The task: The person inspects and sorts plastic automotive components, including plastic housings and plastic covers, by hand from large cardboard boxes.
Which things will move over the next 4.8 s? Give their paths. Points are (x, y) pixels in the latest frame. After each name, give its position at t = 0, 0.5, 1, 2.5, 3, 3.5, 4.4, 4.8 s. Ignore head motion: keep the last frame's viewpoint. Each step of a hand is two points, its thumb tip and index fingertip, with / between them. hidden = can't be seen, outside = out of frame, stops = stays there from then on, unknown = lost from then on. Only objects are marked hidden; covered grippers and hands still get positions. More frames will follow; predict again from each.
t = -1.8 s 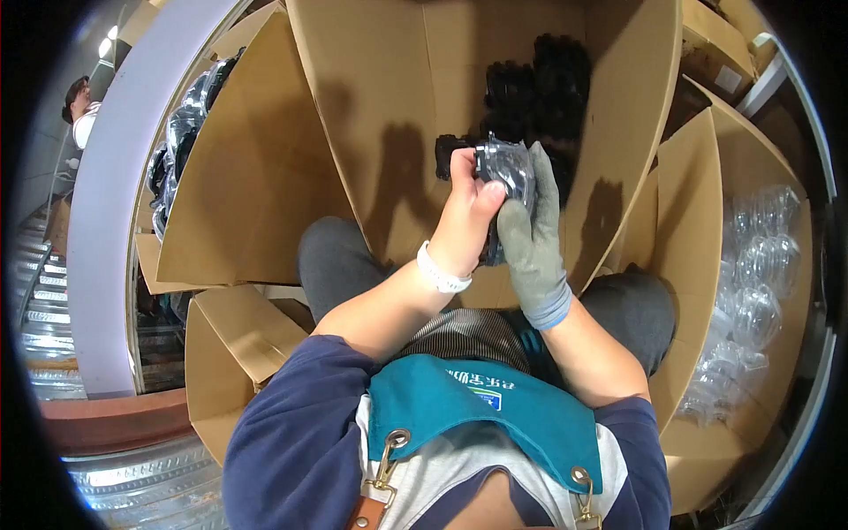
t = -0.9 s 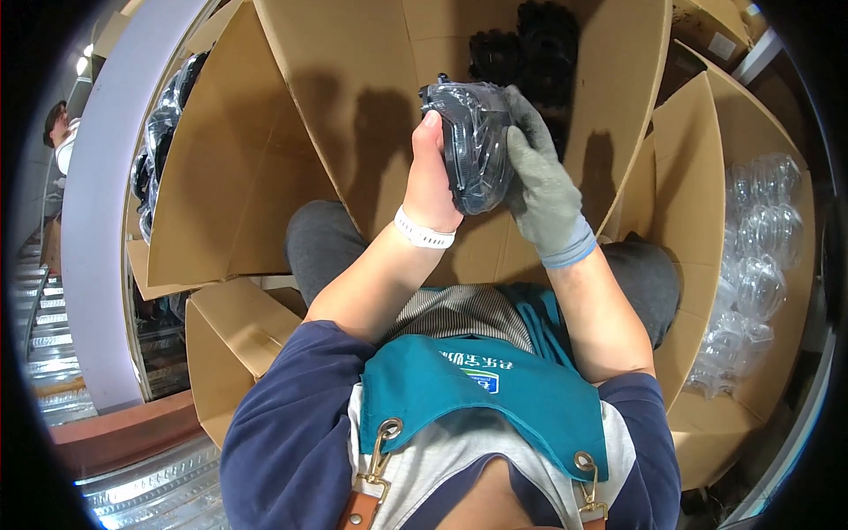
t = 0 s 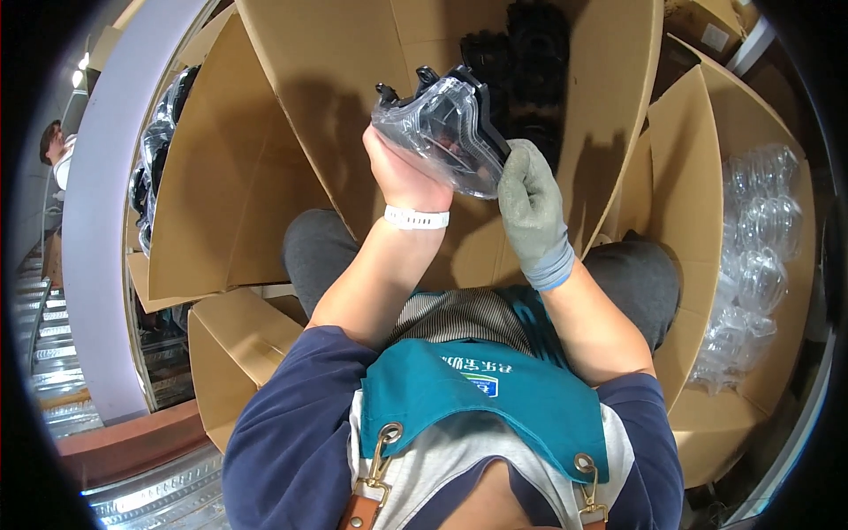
black housing with clear cover: (444, 132) (452, 164) (454, 173) (155, 198) hidden hidden hidden hidden
left hand: (385, 107)/(418, 82) (360, 137)/(392, 124) (354, 141)/(402, 143) (134, 229)/(125, 244) (292, 255)/(282, 220) (423, 278)/(435, 248) (440, 259)/(449, 245) (441, 249)/(451, 241)
right hand: (497, 161)/(492, 161) (527, 143)/(495, 143) (480, 185)/(511, 146) (500, 153)/(497, 152) (557, 149)/(547, 142) (803, 282)/(796, 284) (765, 184)/(791, 212) (814, 275)/(826, 279)

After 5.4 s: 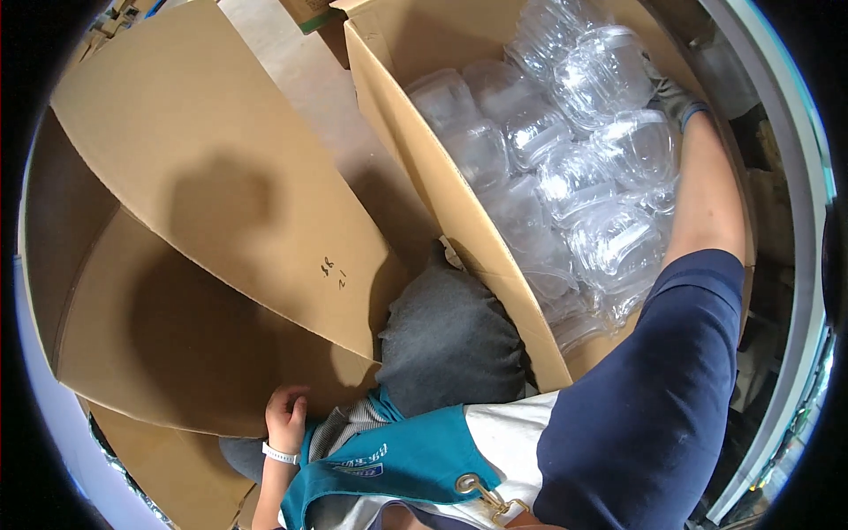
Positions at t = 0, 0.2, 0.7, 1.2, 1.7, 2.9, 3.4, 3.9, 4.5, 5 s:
stack of clear plastic covers: (603, 76) (608, 73) (600, 77) (565, 92) (533, 97) (287, 337) (341, 265) (325, 265) stops
left hand: (300, 401)/(303, 392) (301, 397)/(305, 389) (300, 399)/(304, 390) (303, 395)/(307, 387) (302, 407)/(306, 398) (269, 334)/(286, 316) (316, 280)/(338, 273) (302, 300)/(312, 293) (291, 326)/(300, 322) (303, 323)/(310, 320)
right hand: (641, 75)/(637, 67) (652, 69)/(650, 58) (632, 60)/(624, 61) (569, 82)/(585, 50) (513, 111)/(545, 53) (294, 319)/(300, 306) (305, 275)/(327, 264) (572, 115)/(611, 67) (651, 102)/(647, 109) (647, 113)/(631, 114)

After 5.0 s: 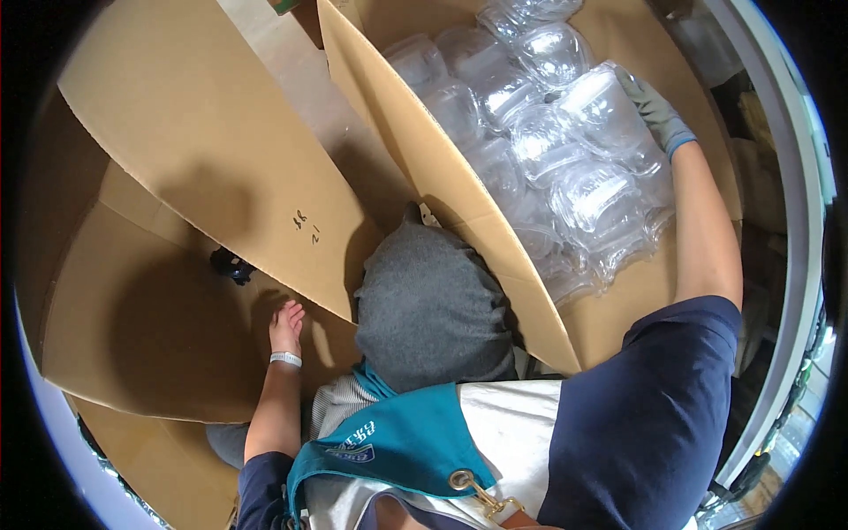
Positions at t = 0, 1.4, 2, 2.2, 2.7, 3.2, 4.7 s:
stack of clear plastic covers: (610, 117) (631, 123) (282, 369) (302, 303) (310, 310) stops
black plastic housing: hidden hidden hidden hidden hidden (272, 227) (197, 408)
clear plastic cover: hidden hidden hidden hidden hidden (312, 281) (224, 391)
left hand: (284, 305)/(291, 301) (277, 316)/(286, 306) (242, 329)/(268, 310) (270, 284)/(294, 272) (299, 274)/(314, 274) (265, 255)/(257, 257) (193, 424)/(165, 368)
right hand: (619, 72)/(605, 75) (709, 112)/(664, 89) (284, 327)/(271, 323) (311, 262)/(293, 268) (298, 302)/(290, 261) (292, 291)/(301, 259) (217, 408)/(200, 350)

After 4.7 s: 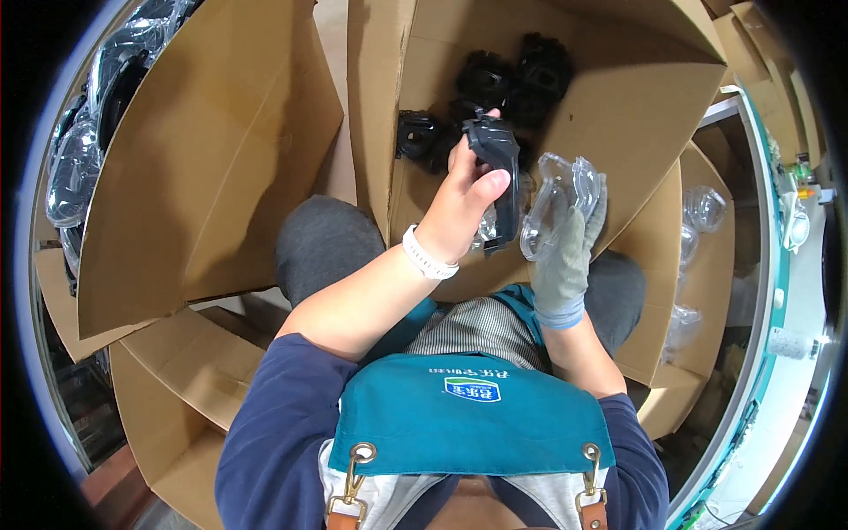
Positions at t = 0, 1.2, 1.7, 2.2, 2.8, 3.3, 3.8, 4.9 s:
black plastic housing: (498, 179) (509, 204) (515, 194) (487, 175) (485, 173) (500, 189) (507, 199) (464, 198)
clear plastic cover: (555, 205) (524, 202) (527, 197) (479, 179) (476, 196) (492, 211) (499, 217) (453, 210)
left hand: (509, 183)/(496, 124) (524, 205)/(503, 152) (507, 189)/(528, 153) (415, 137)/(466, 126) (372, 121)/(424, 116) (390, 140)/(447, 141) (418, 164)/(456, 158) (421, 143)/(450, 162)
right hand: (565, 208)/(582, 174) (545, 200)/(540, 160) (551, 198)/(507, 180) (485, 231)/(550, 184) (558, 217)/(546, 180) (594, 221)/(562, 198) (538, 222)/(554, 198) (483, 252)/(521, 207)

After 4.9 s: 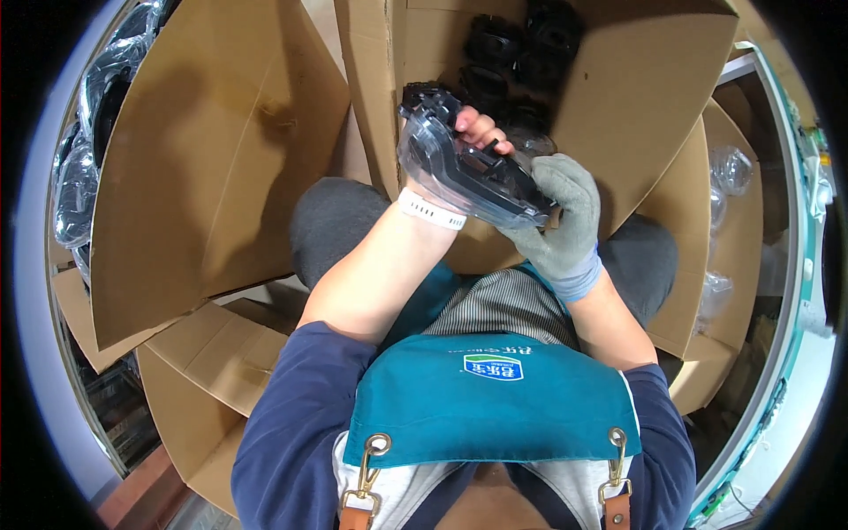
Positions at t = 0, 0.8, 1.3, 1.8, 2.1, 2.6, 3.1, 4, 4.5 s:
black plastic housing: (477, 166) (542, 174) (602, 184) hidden hidden hidden hidden hidden hidden
clear plastic cover: (466, 179) (539, 192) (605, 205) hidden hidden hidden hidden hidden hidden
clear plastic cover: hidden hidden hidden hidden hidden hidden (520, 153) (614, 109) (601, 102)
left hand: (425, 112)/(459, 129) (496, 183)/(479, 138) (547, 244)/(534, 192) unknown
right hand: (503, 222)/(538, 171) (588, 178)/(595, 163) (621, 124)/(597, 134) (486, 162)/(483, 162) (504, 176)/(524, 156) (516, 168)/(517, 156) (503, 164)/(528, 139) (659, 103)/(611, 86) (615, 93)/(612, 82)

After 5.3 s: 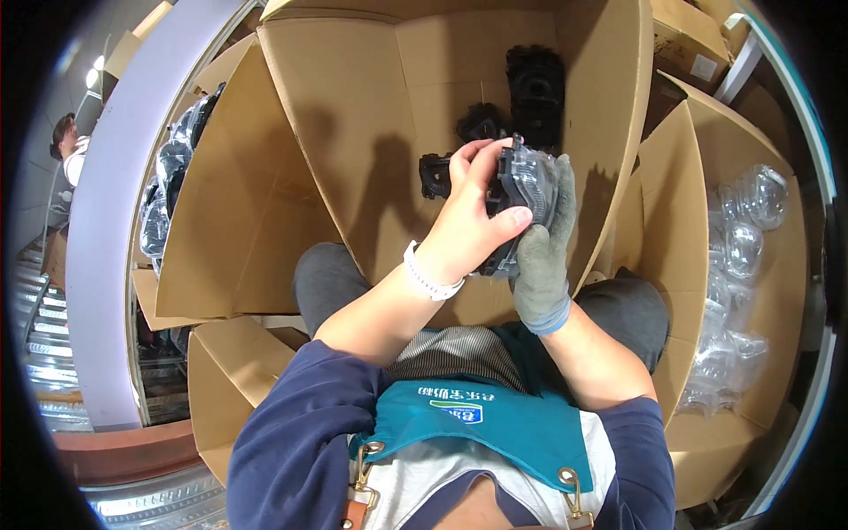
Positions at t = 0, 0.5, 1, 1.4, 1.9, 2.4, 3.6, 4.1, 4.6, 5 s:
black plastic housing: (507, 205) (508, 194) (520, 180) (506, 154) (485, 155) (504, 186) (114, 263) (151, 215) hidden hidden
clear plastic cover: (530, 201) (525, 195) (532, 181) (503, 164) (476, 165) (501, 205) (114, 263) (149, 213) hidden hidden
clear plastic cover: hidden hidden hidden hidden hidden hidden hidden hidden (525, 200) (585, 153)
left hand: (532, 220)/(513, 141) (524, 193)/(511, 131) (511, 161)/(514, 136) (434, 137)/(473, 118) (415, 135)/(448, 113) (402, 162)/(436, 159) (90, 281)/(96, 263) (159, 211)/(161, 213) (273, 343)/(297, 300) (486, 180)/(483, 191)
right hand: (534, 226)/(558, 162) (545, 199)/(547, 140) (562, 168)/(539, 145) (519, 210)/(584, 155) (543, 193)/(531, 201) (576, 199)/(558, 175) (483, 228)/(508, 192) (505, 235)/(533, 213) (521, 183)/(536, 168) (650, 139)/(591, 97)

